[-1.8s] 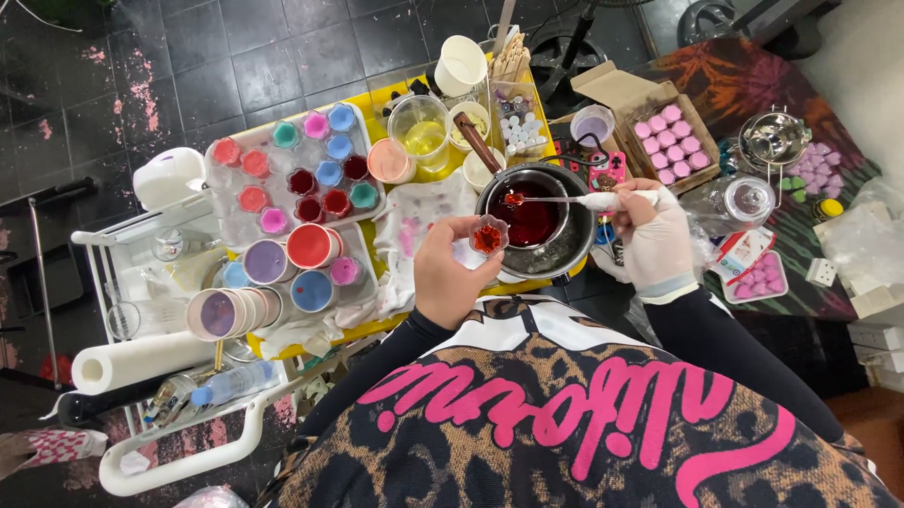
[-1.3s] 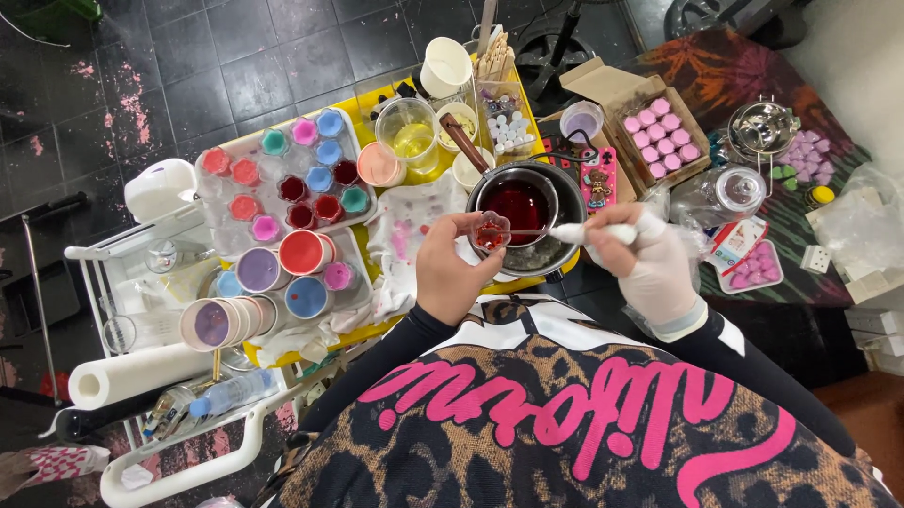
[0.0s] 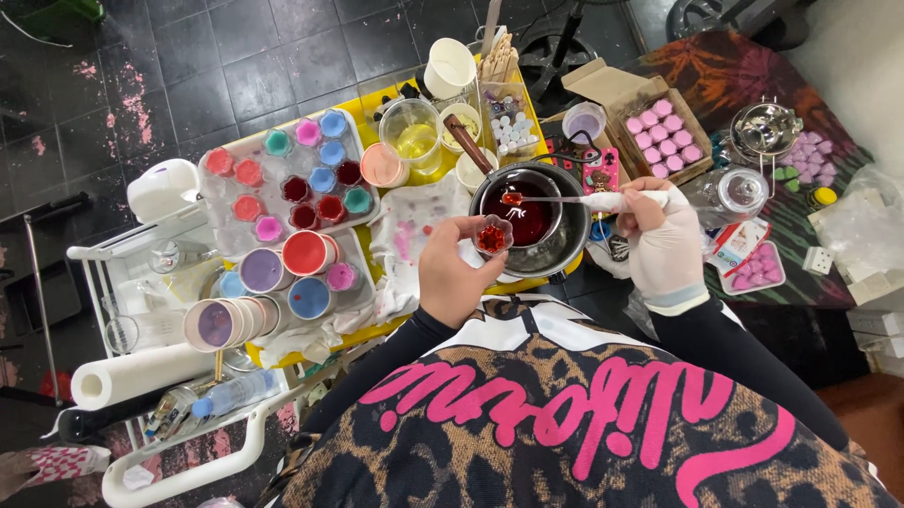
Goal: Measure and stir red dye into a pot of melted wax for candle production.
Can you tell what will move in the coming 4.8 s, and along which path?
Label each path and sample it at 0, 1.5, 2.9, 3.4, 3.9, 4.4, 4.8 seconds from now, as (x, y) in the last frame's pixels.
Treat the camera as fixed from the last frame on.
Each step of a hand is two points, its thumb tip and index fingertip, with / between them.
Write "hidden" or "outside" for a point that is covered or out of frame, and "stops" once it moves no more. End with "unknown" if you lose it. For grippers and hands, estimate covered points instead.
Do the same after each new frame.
white-handled metal spoon: (586, 200) (568, 202) (566, 211) (583, 201) (563, 243) (562, 210) (568, 205)
right hand: (632, 195)/(631, 189) (608, 195)/(607, 191) (592, 205)/(591, 202) (632, 196)/(629, 191) (597, 257)/(600, 248) (587, 207)/(585, 201) (611, 198)/(610, 192)

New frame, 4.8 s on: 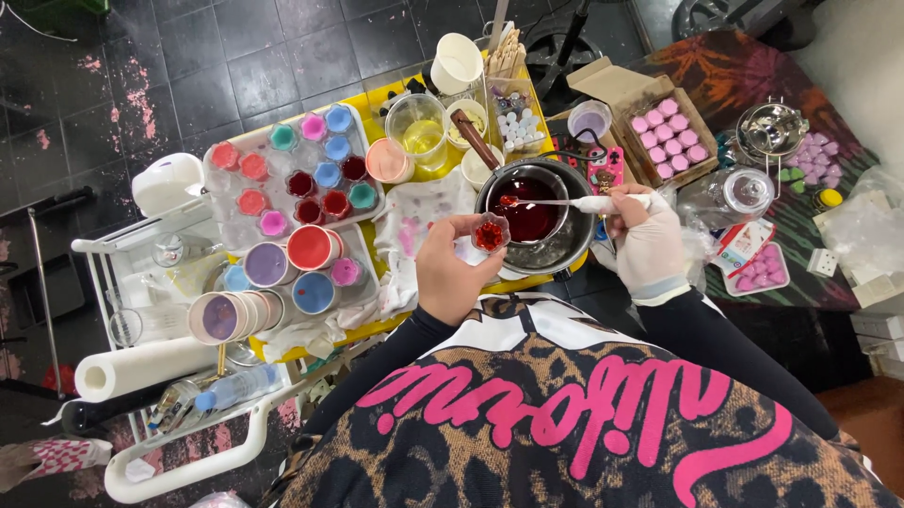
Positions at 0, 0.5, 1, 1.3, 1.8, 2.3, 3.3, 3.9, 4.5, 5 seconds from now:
white-handled metal spoon: (576, 203) (579, 220) (594, 210) (576, 202) (583, 197) (579, 222) (571, 207) (600, 204) (584, 231) (568, 205)
right hand: (620, 196)/(619, 191) (618, 219)/(619, 213) (639, 220)/(642, 211) (601, 203)/(601, 196) (627, 190)/(625, 187) (621, 220)/(621, 213) (598, 202)/(596, 198) (652, 199)/(653, 195) (631, 246)/(632, 235) (591, 206)/(590, 198)

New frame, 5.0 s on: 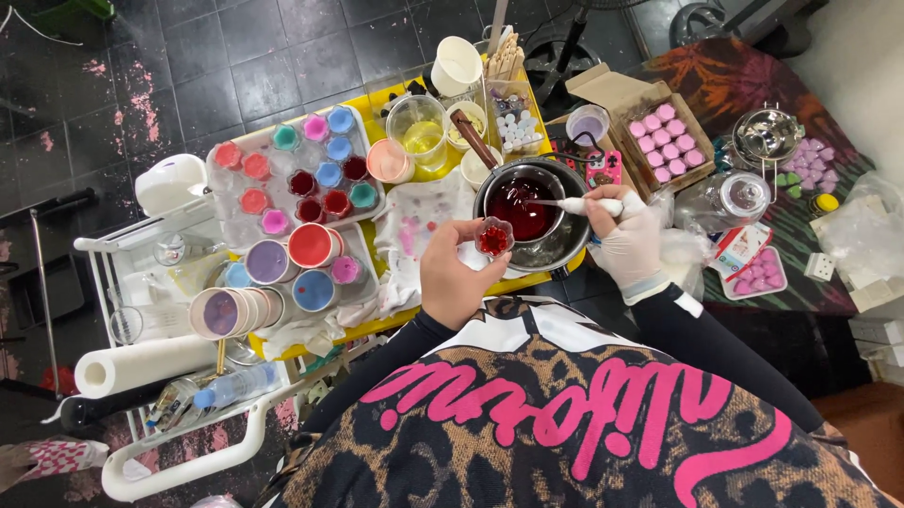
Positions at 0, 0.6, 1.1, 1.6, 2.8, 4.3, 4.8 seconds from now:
small clear flower-shaped mold: (493, 238) (495, 232) (508, 226) (494, 229) (508, 223) (501, 226) (501, 227)
white-handled metal spoon: (566, 205) (589, 195) (574, 231) (582, 201) (580, 223) (590, 203) (584, 220)
left hand: (504, 257)/(481, 226) (505, 249)/(482, 221) (515, 245)/(494, 214) (504, 248)/(477, 213) (516, 242)/(496, 208) (509, 243)/(488, 211) (511, 246)/(489, 212)
right hand: (589, 205)/(589, 198) (639, 191)/(636, 187) (605, 245)/(606, 233) (611, 207)/(612, 197) (624, 234)/(623, 223) (637, 197)/(637, 192) (630, 233)/(633, 226)

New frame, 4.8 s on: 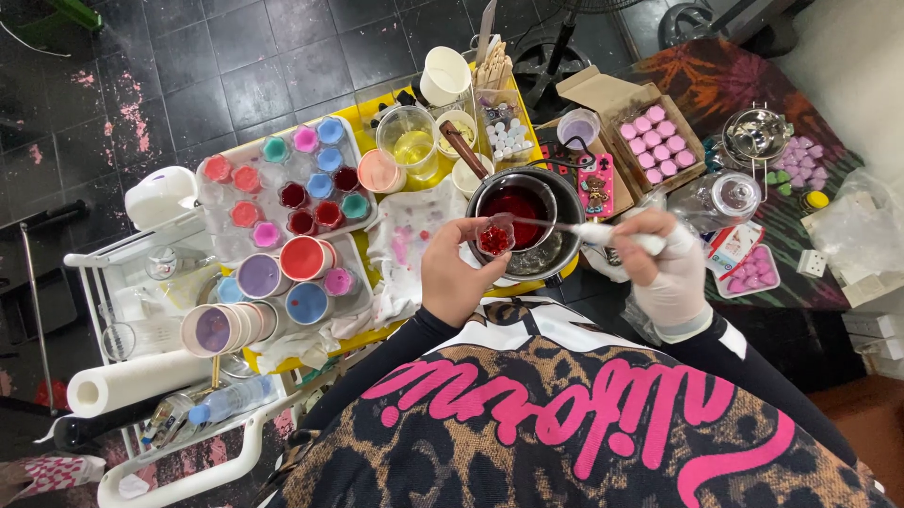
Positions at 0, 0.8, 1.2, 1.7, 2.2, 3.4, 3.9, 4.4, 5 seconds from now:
white-handled metal spoon: (576, 229) (567, 206) (575, 220) (589, 221) (563, 206) (576, 237) (557, 210) (583, 203) (564, 247)
right hand: (622, 242)/(625, 235) (605, 197)/(604, 194) (623, 217)/(621, 210) (635, 232)/(640, 223) (589, 202)/(590, 197) (620, 253)/(623, 245) (585, 204)/(584, 199) (632, 197)/(628, 193) (596, 264)/(599, 255)

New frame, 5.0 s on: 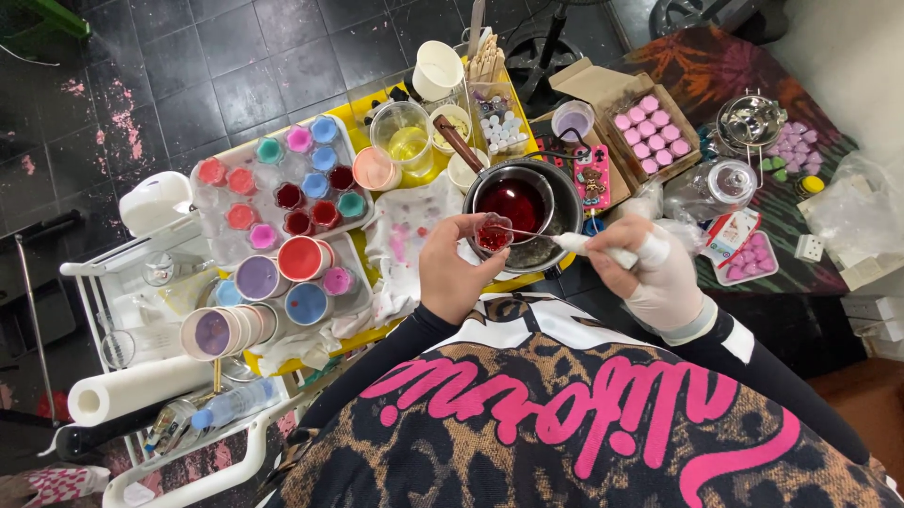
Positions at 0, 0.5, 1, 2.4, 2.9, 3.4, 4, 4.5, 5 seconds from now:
small clear flower-shaped mold: (493, 233) (479, 239) (480, 239) (472, 244) (481, 239) (490, 234) (476, 238) (486, 238) (495, 235)
white-handled metal spoon: (561, 240) (557, 205) (569, 201) (558, 202) (577, 196) (559, 240) (554, 198) (573, 194) (567, 232)
left hand: (501, 251)/(481, 219) (489, 256)/(468, 226) (492, 256)/(469, 227) (483, 261)/(458, 231) (492, 256)/(471, 226) (499, 253)/(478, 219) (488, 255)/(465, 226) (496, 256)/(473, 225) (504, 254)/(483, 222)
right hand: (593, 255)/(596, 247) (582, 204)/(583, 197) (613, 191)/(612, 188) (586, 191)/(584, 188) (623, 185)/(624, 185) (593, 251)/(593, 245) (578, 192)/(577, 189) (617, 183)/(617, 181) (605, 240)/(607, 228)

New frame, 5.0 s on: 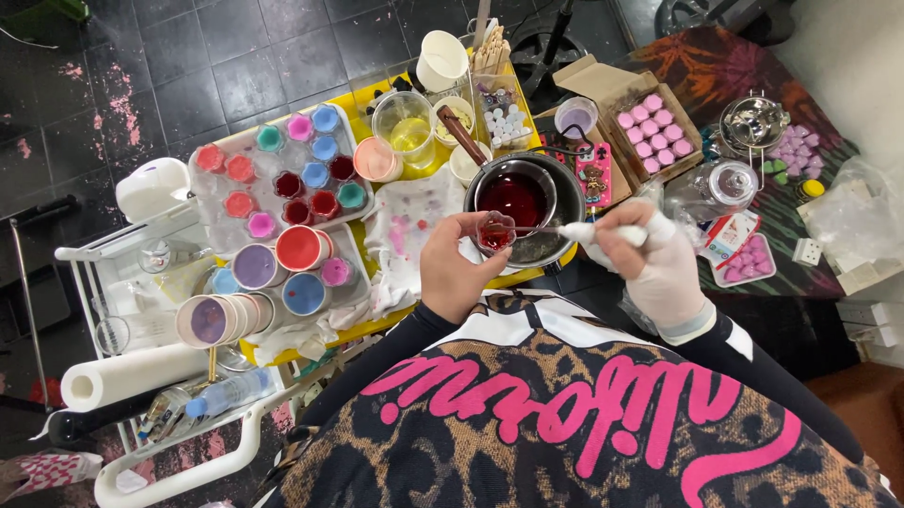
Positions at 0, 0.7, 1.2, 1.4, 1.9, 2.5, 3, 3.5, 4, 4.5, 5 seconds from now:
small clear flower-shaped mold: (494, 231) (471, 240) (471, 238) (478, 234) (485, 231) (470, 238) (478, 233) (493, 231) (478, 236) (475, 237) (491, 233)
white-handled metal spoon: (566, 230) (555, 194) (565, 199) (575, 199) (554, 235) (555, 194) (567, 192) (564, 226) (569, 188) (558, 195) (573, 213)
left hand: (503, 251)/(483, 218) (481, 258)/(457, 228) (482, 255)/(460, 225) (488, 253)/(465, 220) (495, 250)/(474, 216) (481, 255)/(459, 225) (489, 251)/(466, 220) (502, 250)/(482, 216) (489, 254)/(468, 223) (487, 254)/(462, 223) (501, 251)/(481, 217)
right hand: (604, 239)/(607, 227) (581, 188)/(582, 184) (608, 188)/(607, 186) (622, 190)/(622, 188) (589, 247)/(589, 236) (581, 188)/(580, 183) (610, 182)/(610, 178) (601, 229)/(601, 220) (601, 193)/(603, 186) (597, 184)/(597, 183) (621, 205)/(616, 198)

